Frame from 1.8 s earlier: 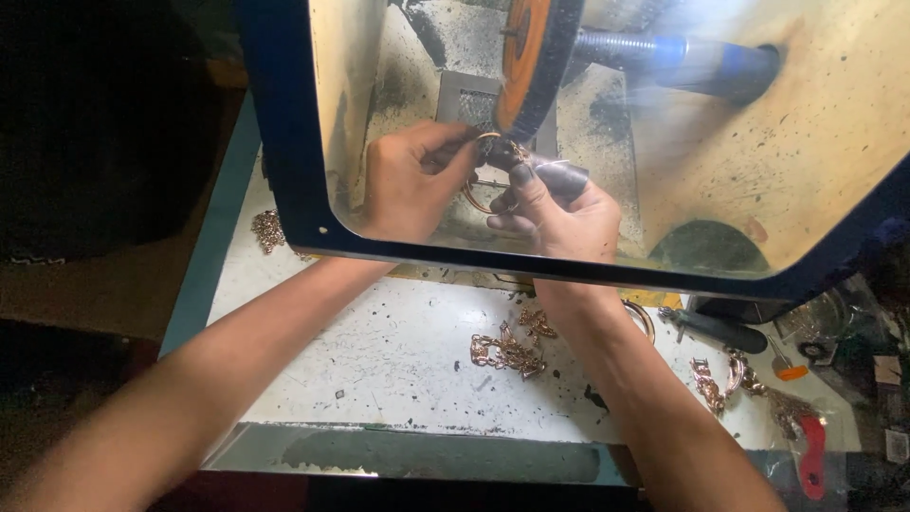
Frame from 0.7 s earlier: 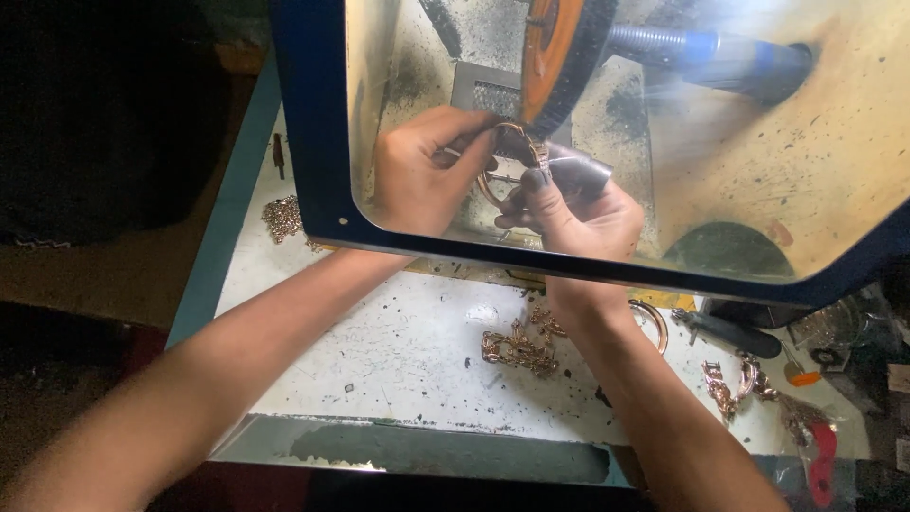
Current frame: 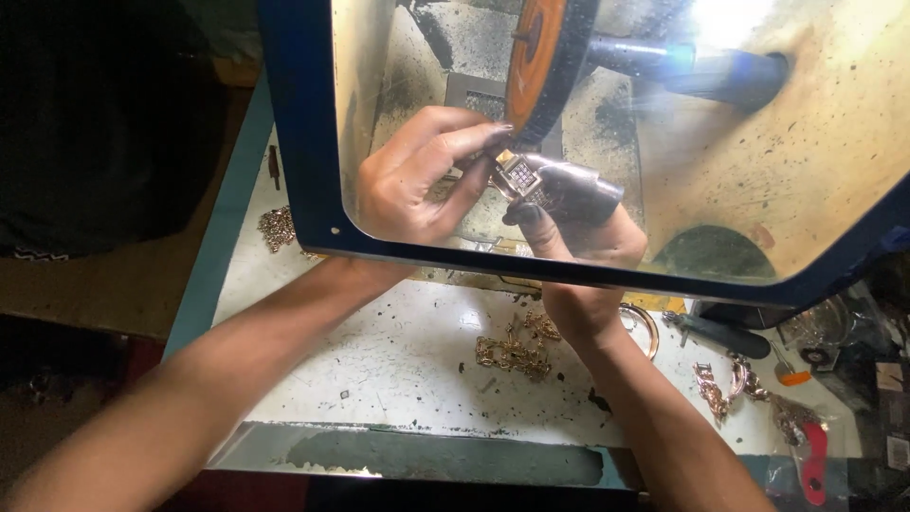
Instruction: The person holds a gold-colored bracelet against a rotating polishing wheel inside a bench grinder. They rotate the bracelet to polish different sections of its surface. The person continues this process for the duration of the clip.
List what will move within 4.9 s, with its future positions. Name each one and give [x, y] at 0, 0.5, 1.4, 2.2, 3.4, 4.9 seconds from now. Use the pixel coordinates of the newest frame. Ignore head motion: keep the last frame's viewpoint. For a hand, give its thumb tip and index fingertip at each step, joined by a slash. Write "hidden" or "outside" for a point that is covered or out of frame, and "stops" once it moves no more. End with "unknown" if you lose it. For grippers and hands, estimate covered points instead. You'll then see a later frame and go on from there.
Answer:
gold bangle bracelet: [516, 175] [507, 172] [493, 162] [521, 173] [497, 165] [514, 179]
dark tapered mandrel: [572, 185] [555, 176] [545, 164] [577, 181] [549, 167] [541, 179]
left hand: [491, 148]/[508, 130] [484, 145]/[496, 133] [469, 135]/[479, 124] [492, 153]/[505, 138] [480, 140]/[484, 127] [506, 156]/[512, 141]
right hand: [517, 202]/[535, 169] [520, 178]/[522, 177] [512, 165]/[514, 167] [521, 187]/[534, 166] [515, 163]/[519, 156] [503, 187]/[507, 175]

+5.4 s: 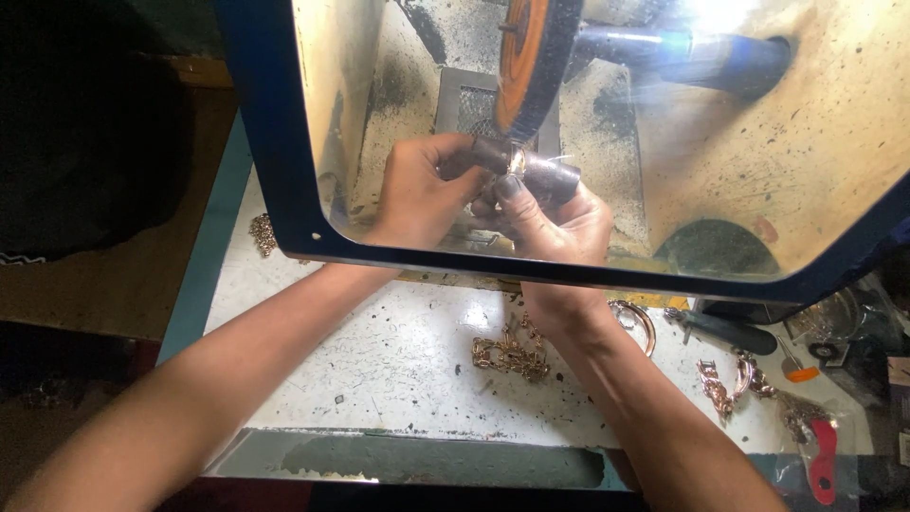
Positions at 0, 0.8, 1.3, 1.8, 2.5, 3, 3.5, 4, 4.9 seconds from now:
gold bangle bracelet: [509, 172] [480, 162] [491, 173] [498, 168] [490, 164] [477, 156] [504, 168] stops
left hand: [496, 169]/[505, 146] [469, 125]/[466, 111] [459, 153]/[470, 144] [467, 156]/[474, 144] [472, 141]/[475, 123] [457, 126]/[462, 106] [482, 149]/[494, 126] [477, 150]/[496, 131] [478, 147]/[499, 133]
right hand: [506, 175]/[500, 168] [477, 198]/[484, 175] [494, 199]/[513, 159] [510, 182]/[521, 160] [522, 152]/[513, 158] [484, 157]/[490, 143] [498, 171]/[498, 165] [476, 180]/[478, 170] [483, 179]/[487, 172]

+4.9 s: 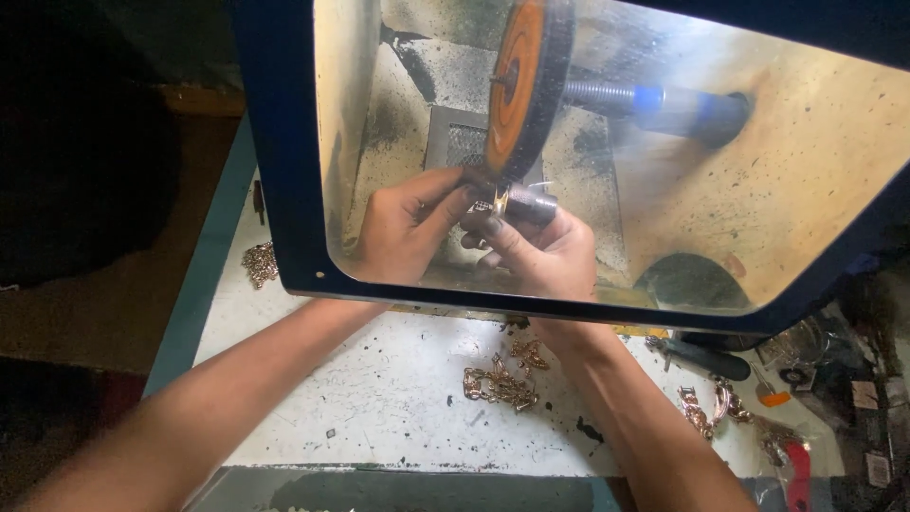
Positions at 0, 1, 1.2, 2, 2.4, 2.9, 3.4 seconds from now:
right hand: [478, 215]/[481, 207] [464, 239]/[477, 209] [478, 221]/[480, 209] [487, 209]/[485, 205] [495, 200]/[486, 201] [486, 212]/[489, 207] [482, 200]/[476, 203]

